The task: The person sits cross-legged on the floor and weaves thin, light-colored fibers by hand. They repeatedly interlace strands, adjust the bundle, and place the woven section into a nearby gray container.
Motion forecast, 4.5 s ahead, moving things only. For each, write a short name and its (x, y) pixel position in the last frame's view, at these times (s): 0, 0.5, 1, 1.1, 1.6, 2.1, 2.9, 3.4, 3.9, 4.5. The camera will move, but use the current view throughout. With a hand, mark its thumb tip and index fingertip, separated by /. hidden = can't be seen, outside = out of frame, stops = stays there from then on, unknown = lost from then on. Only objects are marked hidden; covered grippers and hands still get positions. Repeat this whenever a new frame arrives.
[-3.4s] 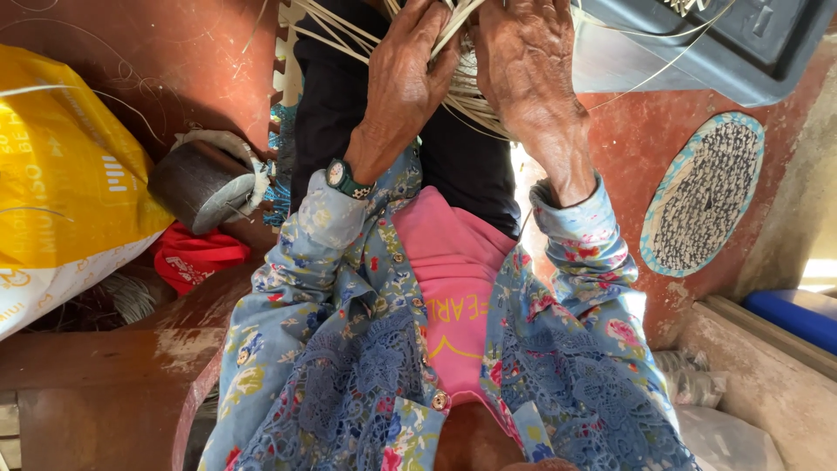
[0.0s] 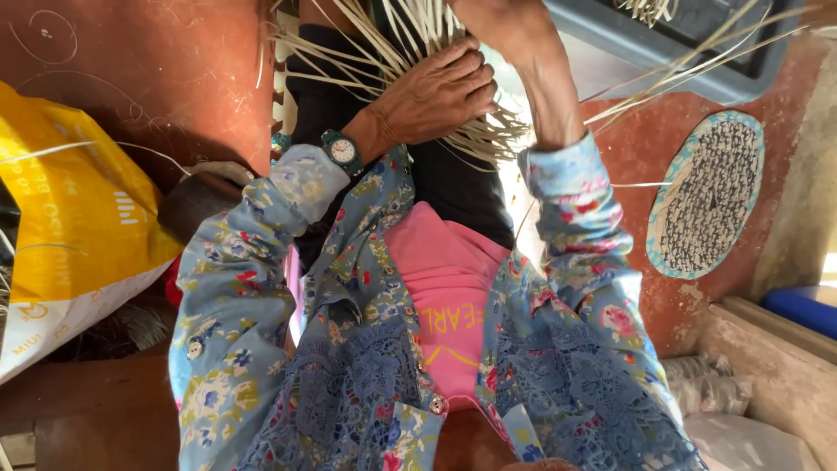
thin pale fiber strands: hidden hidden hidden hidden hidden (523, 28) outside (566, 2) outside outside
left hand: (501, 107)/(484, 86) (504, 104)/(505, 82) (503, 108)/(509, 61) (505, 113)/(505, 67) (511, 108)/(513, 64) (445, 42)/(474, 5) unknown

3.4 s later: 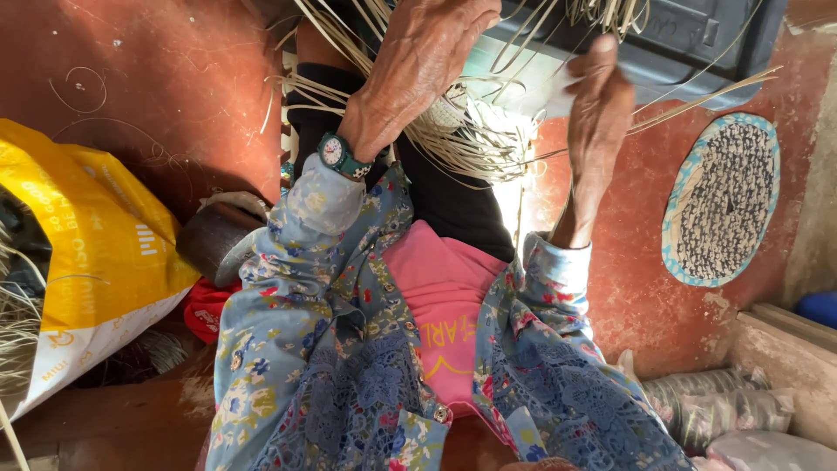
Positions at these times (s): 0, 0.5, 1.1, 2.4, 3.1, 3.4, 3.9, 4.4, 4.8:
thin pale fiber strands: (523, 26) (511, 5) outside outside outside outside outside outside outside
right hand: (605, 49)/(578, 62) outside/(535, 23) outside outside outside outside outside outside outside

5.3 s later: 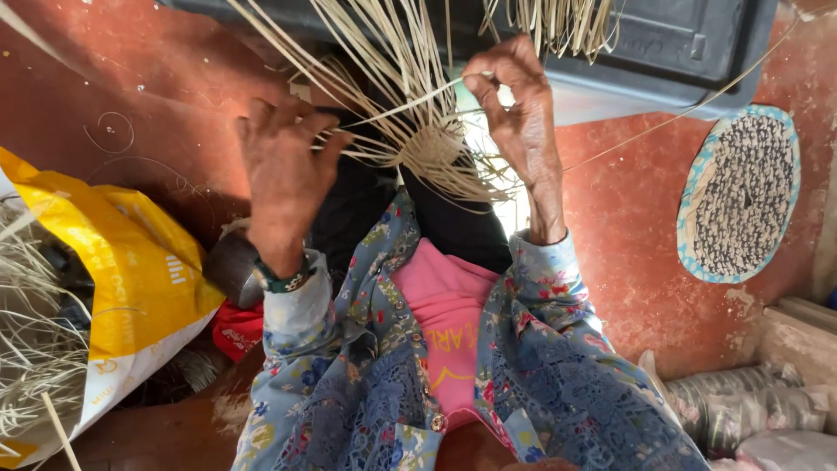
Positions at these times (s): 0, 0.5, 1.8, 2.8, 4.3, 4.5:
thin pale fiber strands: (405, 106) (419, 132) (430, 126) (426, 135) (423, 141) (426, 143)
left hand: (348, 131)/(335, 119) (405, 154)/(390, 142) (389, 155)/(391, 163) (390, 162)/(390, 170) (385, 163)/(383, 179) (387, 163)/(384, 174)
right hand: (467, 79)/(464, 71) (436, 120)/(430, 120) (528, 78)/(557, 65) (485, 1)/outside unknown

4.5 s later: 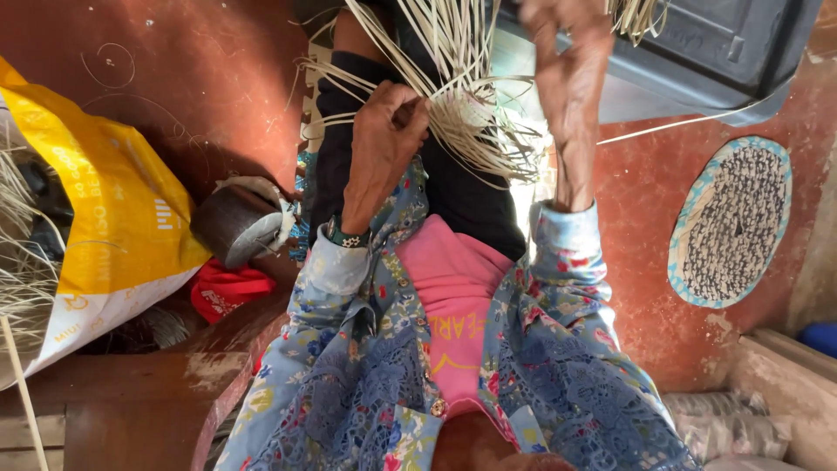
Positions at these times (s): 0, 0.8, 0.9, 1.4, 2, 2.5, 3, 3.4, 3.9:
thin pale fiber strands: (477, 80) (462, 86) (461, 87) (420, 91) (431, 113) (462, 91) (452, 98) (451, 100) (436, 96)
left hand: (427, 102)/(422, 115) (426, 105)/(428, 103) (425, 107)/(426, 106) (426, 107)/(420, 123) (427, 119)/(435, 120) (431, 102)/(432, 106) (437, 105)/(439, 111) (427, 96)/(432, 100) (435, 103)/(435, 101)
right hand: (547, 18)/(543, 10) (498, 71)/(511, 67) (492, 72)/(507, 59) (428, 107)/(417, 87) (444, 127)/(440, 123) (480, 97)/(497, 114) (440, 116)/(446, 126) (432, 124)/(432, 116) (430, 77)/(428, 81)

